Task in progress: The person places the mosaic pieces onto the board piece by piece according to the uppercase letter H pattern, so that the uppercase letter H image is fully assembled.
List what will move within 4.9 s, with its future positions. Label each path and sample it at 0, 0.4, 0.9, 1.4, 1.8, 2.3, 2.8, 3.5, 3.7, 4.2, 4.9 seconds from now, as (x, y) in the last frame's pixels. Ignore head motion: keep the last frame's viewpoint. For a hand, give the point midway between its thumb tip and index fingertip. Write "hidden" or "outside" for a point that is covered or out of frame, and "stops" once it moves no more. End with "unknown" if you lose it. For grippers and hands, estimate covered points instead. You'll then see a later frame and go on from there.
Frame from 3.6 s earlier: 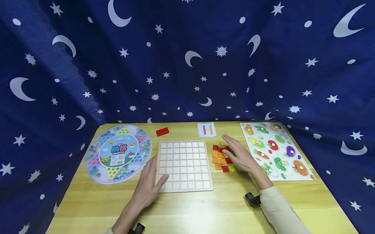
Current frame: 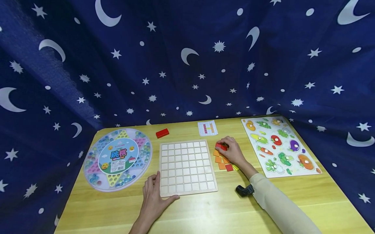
red square mosaic tile: (219, 146) (219, 146) (218, 145) (216, 146) (204, 147) (182, 148) (177, 150) stops
right hand: (221, 147) (221, 147) (220, 147) (220, 147) (208, 148) (185, 150) (180, 153) stops

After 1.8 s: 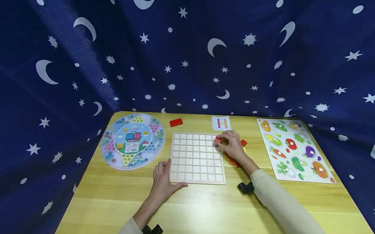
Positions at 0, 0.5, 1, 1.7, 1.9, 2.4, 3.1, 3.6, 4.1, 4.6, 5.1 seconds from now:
red square mosaic tile: (217, 140) (196, 138) (191, 141) stops
right hand: (220, 142) (198, 141) (192, 143) (191, 143) (191, 143) (191, 144) (192, 144) (213, 144) (244, 158) (244, 168) (243, 167)

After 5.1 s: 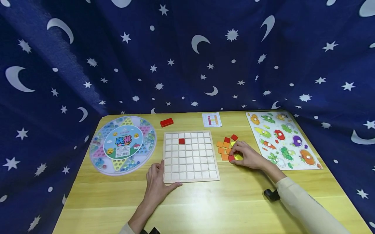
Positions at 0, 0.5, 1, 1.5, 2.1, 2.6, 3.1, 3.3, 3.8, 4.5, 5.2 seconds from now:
red square mosaic tile: (231, 158) (231, 157) (232, 157) (231, 156) (215, 151) (193, 148) (184, 148) stops
right hand: (236, 161) (236, 161) (236, 160) (235, 159) (220, 154) (197, 152) (187, 151) stops

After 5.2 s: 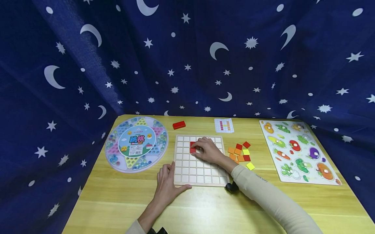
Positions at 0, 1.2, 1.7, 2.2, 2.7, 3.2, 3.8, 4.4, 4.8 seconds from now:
right hand: (195, 153) (197, 153) (224, 155) (251, 160) stops

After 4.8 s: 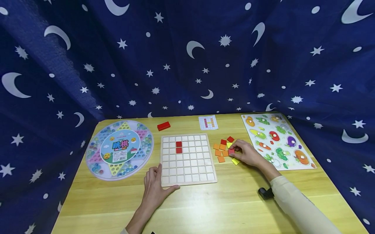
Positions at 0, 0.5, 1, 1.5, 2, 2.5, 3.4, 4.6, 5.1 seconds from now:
red square mosaic tile: (231, 151) (224, 150) (199, 151) (182, 155) stops
right hand: (235, 154) (228, 152) (203, 154) (185, 158) (182, 158) (182, 160) (181, 159) (184, 159) (216, 146)

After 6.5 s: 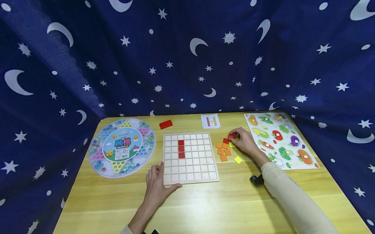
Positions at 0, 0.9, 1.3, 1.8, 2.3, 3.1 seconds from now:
red square mosaic tile: (231, 137) (228, 138) (226, 138) (225, 138) (210, 141) (182, 159)
right hand: (235, 137) (231, 139) (230, 138) (228, 139) (213, 142) (184, 161)

